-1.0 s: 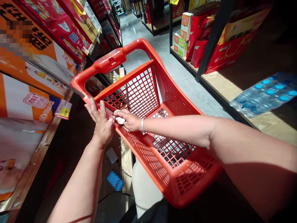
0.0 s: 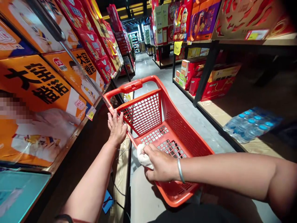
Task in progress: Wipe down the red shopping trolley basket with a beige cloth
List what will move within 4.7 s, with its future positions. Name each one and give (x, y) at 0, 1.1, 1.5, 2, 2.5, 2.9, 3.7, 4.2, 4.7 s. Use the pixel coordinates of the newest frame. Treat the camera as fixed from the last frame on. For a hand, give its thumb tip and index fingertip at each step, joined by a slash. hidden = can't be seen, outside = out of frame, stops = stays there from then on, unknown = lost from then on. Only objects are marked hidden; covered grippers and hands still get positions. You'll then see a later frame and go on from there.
red shopping trolley: (155, 133) (160, 118) (163, 122) (166, 126) (166, 130) (166, 132) (160, 127) stops
beige cloth: (144, 156) (190, 111) (159, 113) (152, 120) (173, 121) (168, 121) (168, 121) (145, 124) (161, 136)
left hand: (125, 124)/(123, 113) (134, 120)/(130, 112) (138, 127)/(135, 117) (141, 127)/(138, 123) (147, 131)/(141, 124) (147, 131)/(140, 123) (135, 127)/(131, 122) (130, 128)/(132, 121) (131, 132)/(132, 122)
right hand: (150, 175)/(144, 159) (202, 114)/(193, 113) (169, 122)/(156, 110) (157, 130)/(148, 119) (176, 127)/(171, 117) (172, 129)/(166, 118) (171, 129)/(164, 119) (155, 133)/(144, 126) (160, 147)/(153, 148)

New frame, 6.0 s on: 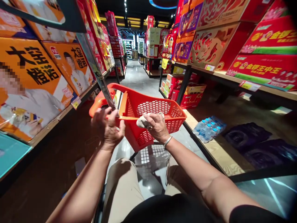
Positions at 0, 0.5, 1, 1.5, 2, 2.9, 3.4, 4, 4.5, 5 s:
red shopping trolley: (142, 116) (142, 118) (142, 117) (142, 118) (139, 118) (136, 117) (135, 116) (134, 116) (134, 115) (132, 114)
beige cloth: (144, 121) (174, 121) (141, 137) (146, 137) (150, 138) (168, 130) (156, 117) (164, 118) (149, 118) (169, 116)
left hand: (125, 124)/(123, 109) (136, 122)/(137, 118) (136, 124)/(135, 117) (134, 122)/(133, 116) (132, 121)/(132, 117) (133, 119)/(133, 114) (140, 122)/(139, 118) (141, 125)/(139, 118) stops
right hand: (148, 124)/(142, 118) (178, 122)/(172, 116) (144, 138)/(139, 137) unknown

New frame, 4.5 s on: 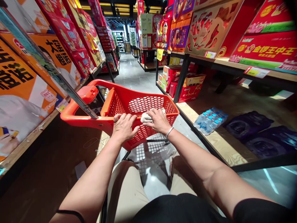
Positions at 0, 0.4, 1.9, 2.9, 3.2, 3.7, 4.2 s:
red shopping trolley: (130, 115) (128, 114) (129, 105) (127, 107) (126, 107) stops
beige cloth: (148, 117) (169, 112) (157, 124) (161, 117) (163, 113) (163, 110) (151, 124)
left hand: (138, 126)/(136, 117) (138, 125)/(135, 117) (140, 117)/(142, 109) (145, 122)/(147, 113) (142, 120)/(143, 115) (140, 122)/(138, 118) (141, 123)/(137, 119)
right hand: (145, 121)/(146, 114) (170, 116)/(167, 112) (157, 128)/(155, 130) (165, 122)/(159, 118) (164, 118)/(161, 114) (164, 112)/(162, 109) (154, 130)/(150, 126)

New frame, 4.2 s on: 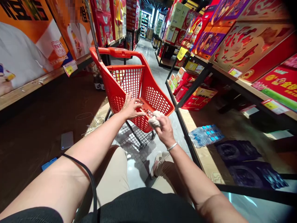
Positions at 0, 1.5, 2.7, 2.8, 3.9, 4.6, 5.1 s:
red shopping trolley: (134, 95) (133, 96) (134, 97) (134, 96) (133, 96) (133, 99) (135, 101)
beige cloth: (155, 120) (168, 112) (152, 132) (153, 131) (153, 133) (158, 123) (149, 127)
left hand: (145, 115)/(141, 110) (149, 124)/(149, 118) (147, 127)/(142, 123) (146, 127)/(142, 124) (144, 128)/(139, 124) (137, 124)/(137, 116) (134, 128)/(136, 123)
right hand: (157, 126)/(154, 121) (169, 119)/(165, 114) (152, 136)/(151, 133) (154, 136)/(153, 131) (157, 137)/(154, 134) (162, 126)/(157, 122) (155, 131)/(150, 127)

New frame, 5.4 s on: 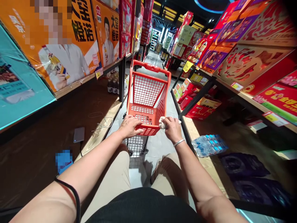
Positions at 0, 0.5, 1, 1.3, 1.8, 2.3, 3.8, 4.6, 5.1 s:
red shopping trolley: (147, 103) (148, 102) (146, 102) (145, 102) (145, 102) (144, 104) (141, 105) (148, 107) (152, 108)
beige cloth: (163, 122) (163, 121) (153, 131) (149, 139) (158, 123) (155, 125) (155, 122) (150, 135) (142, 145)
left hand: (143, 130)/(142, 126) (141, 130)/(140, 126) (140, 129)/(139, 125) (140, 128)/(138, 125) (139, 128)/(134, 125) (138, 132)/(138, 126) (139, 138)/(142, 131) (137, 132)/(141, 131) (138, 130)/(142, 129)
right hand: (167, 127)/(161, 123) (164, 128)/(160, 122) (156, 136)/(151, 131) (153, 140)/(148, 137) (159, 127)/(155, 122) (155, 129)/(154, 127) (153, 126)/(153, 121) (151, 138)/(148, 133) (146, 146)/(140, 142)

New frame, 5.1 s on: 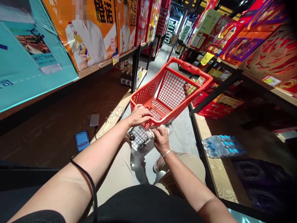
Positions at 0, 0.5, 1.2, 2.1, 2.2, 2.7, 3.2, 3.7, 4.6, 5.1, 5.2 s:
red shopping trolley: (165, 97) (164, 98) (164, 98) (166, 97) (166, 95) (167, 95) (170, 96) (170, 95) (171, 98) (173, 99) (173, 100)
beige cloth: (151, 133) (157, 133) (181, 98) (157, 124) (164, 114) (164, 118) (158, 123) (153, 127) (152, 127) (158, 117) (157, 118)
left hand: (149, 117)/(153, 117) (150, 119)/(148, 119) (155, 128)/(156, 124) (152, 118)/(151, 119) (152, 117)/(150, 119) (153, 115)/(152, 115) (150, 114)/(151, 115) (152, 112)/(149, 113) (145, 109)/(142, 113) (147, 114)/(142, 114) (147, 116)/(142, 114)
right hand: (156, 135)/(150, 130) (160, 136)/(157, 130) (178, 100)/(182, 102) (160, 126)/(157, 121) (162, 120)/(161, 115) (163, 121)/(161, 117) unknown

